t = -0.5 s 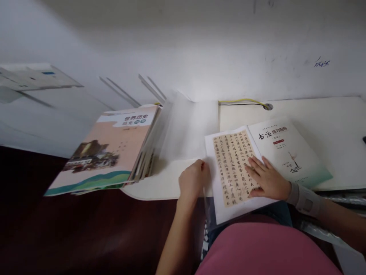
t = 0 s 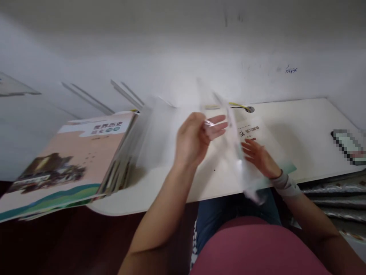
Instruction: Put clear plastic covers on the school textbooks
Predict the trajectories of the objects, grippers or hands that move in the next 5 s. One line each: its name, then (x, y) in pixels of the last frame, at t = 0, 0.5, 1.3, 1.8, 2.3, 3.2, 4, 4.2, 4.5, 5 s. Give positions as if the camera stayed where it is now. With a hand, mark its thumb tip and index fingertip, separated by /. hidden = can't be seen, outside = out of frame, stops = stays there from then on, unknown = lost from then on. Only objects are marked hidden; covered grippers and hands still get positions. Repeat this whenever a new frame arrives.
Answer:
white and green calligraphy textbook: (252, 149) (261, 151) (253, 151) (250, 138) (251, 143) (250, 145) (249, 144) (248, 144) (249, 142) (251, 144)
clear plastic book cover: (224, 130) (268, 149) (253, 151) (250, 138) (251, 143) (250, 145) (249, 144) (248, 144) (249, 142) (251, 144)
left hand: (208, 115)/(207, 123) (243, 130)/(244, 118) (236, 125)/(230, 130) (226, 111)/(226, 112) (247, 131)/(244, 125) (219, 129)/(211, 121) (219, 124)/(219, 123) (217, 124)/(217, 125) (217, 122)/(216, 126) (248, 129)/(242, 122)
right hand: (261, 147)/(246, 139) (287, 149)/(286, 138) (278, 136)/(274, 130) (267, 120)/(265, 121) (258, 118)/(257, 120) (262, 127)/(263, 118) (264, 126)/(262, 120) (272, 123)/(269, 121) (273, 115)/(276, 123) (270, 119)/(272, 122)

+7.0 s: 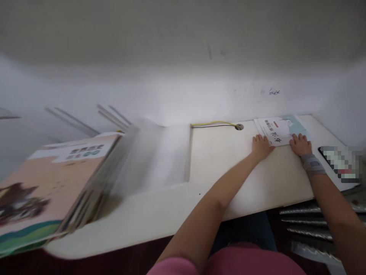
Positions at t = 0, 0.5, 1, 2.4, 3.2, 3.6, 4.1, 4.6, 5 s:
white and green calligraphy textbook: (281, 130) (285, 134) (265, 141) stops
clear plastic book cover: (281, 130) (285, 134) (265, 141) stops
pink world history textbook: (51, 187) (51, 187) (51, 187) (51, 187) (76, 150) (100, 114) (211, 175) (194, 175) (196, 176)
left hand: (274, 146)/(265, 136) (209, 157)/(204, 144) (181, 170)/(178, 169) (125, 192)/(124, 179) unknown
right hand: (292, 140)/(293, 134) (293, 139)/(297, 129) (265, 150)/(266, 141) (264, 195)/(261, 179) (225, 214)/(221, 199) (230, 201)/(225, 187) (251, 188)/(248, 176) (250, 189)/(246, 175) (220, 217)/(218, 196)

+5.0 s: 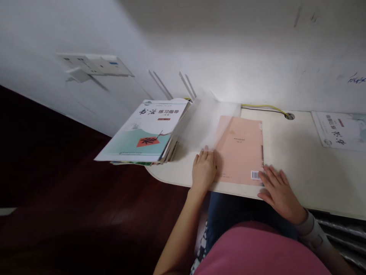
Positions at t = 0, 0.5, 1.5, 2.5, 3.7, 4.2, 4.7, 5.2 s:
pink world history textbook: (240, 150) (238, 150) (232, 148) (242, 147) (243, 148) (239, 147) (227, 146) (229, 147)
clear plastic book cover: (214, 128) (217, 129) (223, 139) (234, 150) stops
left hand: (213, 157)/(212, 153) (214, 157)/(215, 156) (205, 159)/(211, 147) (213, 155)/(214, 146) (207, 156)/(206, 147) (223, 159)/(227, 145) (233, 163)/(226, 150) (213, 159)/(205, 151)
right hand: (259, 192)/(258, 174) (259, 191)/(258, 175) (253, 185)/(250, 172) (258, 183)/(262, 168) (261, 182)/(259, 170) (257, 181)/(252, 170) (255, 183)/(252, 167) (255, 183)/(252, 168)

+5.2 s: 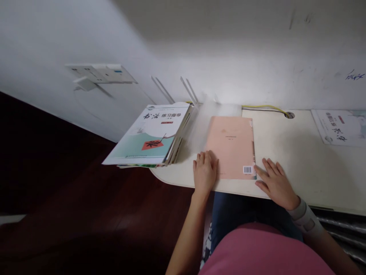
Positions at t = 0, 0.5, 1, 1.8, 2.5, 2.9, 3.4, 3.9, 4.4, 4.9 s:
pink world history textbook: (231, 147) (233, 145) (243, 148) (246, 150) (246, 150) (248, 150) stops
left hand: (215, 160)/(207, 152) (215, 163)/(210, 144) (274, 173)/(279, 164) (292, 185)/(288, 163) (294, 189)/(290, 167) (297, 189)/(291, 168) (284, 176)/(280, 159) (287, 177)/(287, 159) (288, 177)/(289, 156) (288, 172)/(282, 152)
right hand: (258, 182)/(255, 167) (259, 179)/(258, 164) (285, 186)/(287, 168) (287, 186)/(290, 166) (287, 186)/(291, 165) (291, 184)/(292, 165) (298, 172)/(299, 158) (296, 173)/(298, 159) (296, 173)/(298, 159) (295, 175)/(294, 159)

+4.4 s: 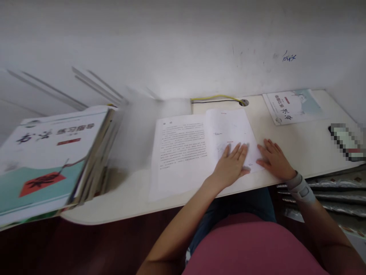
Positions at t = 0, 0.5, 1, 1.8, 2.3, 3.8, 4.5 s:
pink world history textbook: (206, 153) (206, 151) (208, 151) (211, 151) (214, 150) (222, 144) (216, 149)

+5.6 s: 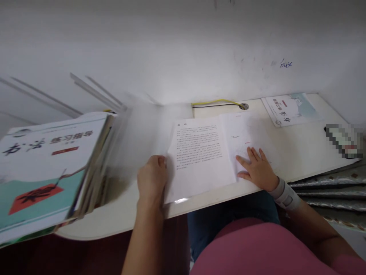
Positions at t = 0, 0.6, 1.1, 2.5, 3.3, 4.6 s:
pink world history textbook: (223, 155) (226, 153) (262, 140) (259, 146) (257, 146) (246, 148)
clear plastic book cover: (203, 162) (192, 160) (221, 145) (249, 149) (229, 152) (200, 159)
left hand: (162, 158)/(164, 160) (161, 155)/(165, 158) (198, 110)/(202, 118) (248, 175)/(235, 157) (234, 166)/(230, 156) (207, 173)/(196, 159)
right hand: (238, 175)/(237, 156) (241, 173)/(241, 156) (288, 116)/(253, 118) (280, 144)/(277, 141) (236, 166)/(229, 150) (212, 185)/(209, 169)

